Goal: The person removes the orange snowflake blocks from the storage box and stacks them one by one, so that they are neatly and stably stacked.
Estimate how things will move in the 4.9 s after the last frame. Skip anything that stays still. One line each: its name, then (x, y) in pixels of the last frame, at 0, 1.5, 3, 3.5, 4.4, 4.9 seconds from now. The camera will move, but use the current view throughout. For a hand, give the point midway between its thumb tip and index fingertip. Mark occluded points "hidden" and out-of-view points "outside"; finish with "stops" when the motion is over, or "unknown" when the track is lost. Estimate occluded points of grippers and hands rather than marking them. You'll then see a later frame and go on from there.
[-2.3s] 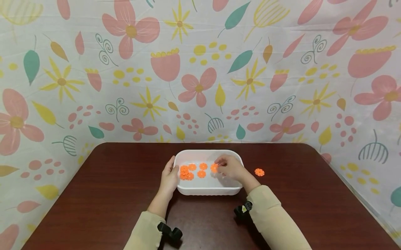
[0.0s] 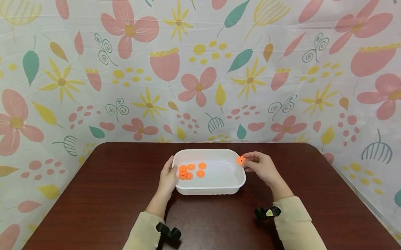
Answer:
orange snowflake block: (241, 161) (258, 164) (262, 169) (260, 171) stops
right hand: (250, 159) (267, 163) (272, 168) (273, 169) (273, 168) (267, 161)

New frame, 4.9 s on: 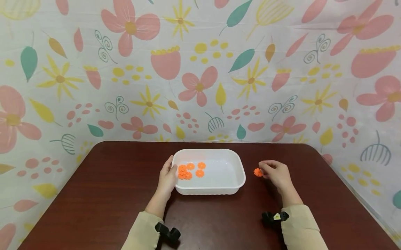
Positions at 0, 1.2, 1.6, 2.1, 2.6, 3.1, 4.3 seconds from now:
right hand: (266, 162) (235, 153) (223, 156) (214, 158) (209, 164) (207, 172) (208, 174)

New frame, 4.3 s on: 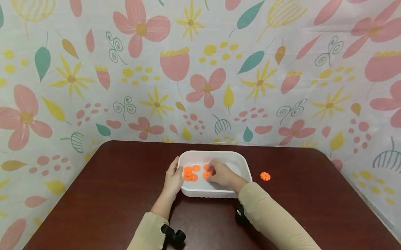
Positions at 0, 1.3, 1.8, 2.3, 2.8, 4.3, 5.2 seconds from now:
orange snowflake block: (207, 176) (209, 171) (214, 168) (220, 165) (227, 162) (251, 164) (260, 165)
right hand: (214, 176) (217, 168) (221, 165) (228, 162) (235, 160) (260, 161) (269, 164)

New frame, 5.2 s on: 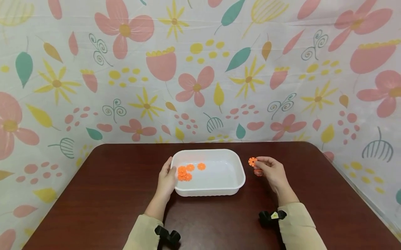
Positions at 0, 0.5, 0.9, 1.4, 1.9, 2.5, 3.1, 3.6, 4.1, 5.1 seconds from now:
orange snowflake block: (253, 162) (257, 163) (260, 166) (261, 168) (260, 170) stops
right hand: (261, 160) (266, 161) (270, 163) (272, 165) (272, 166) (271, 168) (272, 167) (274, 164) (261, 157) (227, 153)

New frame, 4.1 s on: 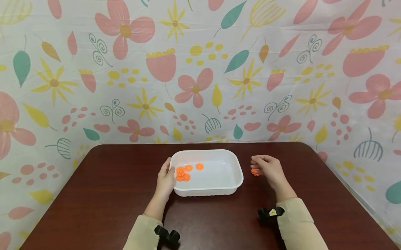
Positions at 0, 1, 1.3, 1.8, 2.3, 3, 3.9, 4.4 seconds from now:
right hand: (259, 157) (226, 153) (217, 154) (208, 160) (208, 162) (206, 164) (208, 172) (210, 167)

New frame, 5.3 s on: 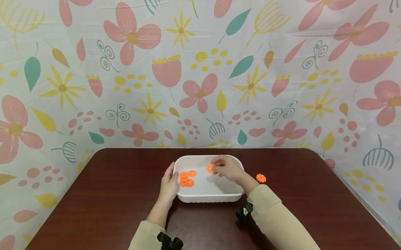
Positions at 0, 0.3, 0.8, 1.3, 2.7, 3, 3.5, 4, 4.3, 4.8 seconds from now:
orange snowflake block: (211, 169) (213, 167) (216, 164) (219, 163) (240, 161) (247, 163) (256, 166) (261, 170) (262, 171) (262, 174)
right hand: (217, 166) (220, 165) (223, 163) (227, 162) (248, 159) (255, 162) (264, 165) (270, 168) (272, 169) (271, 171)

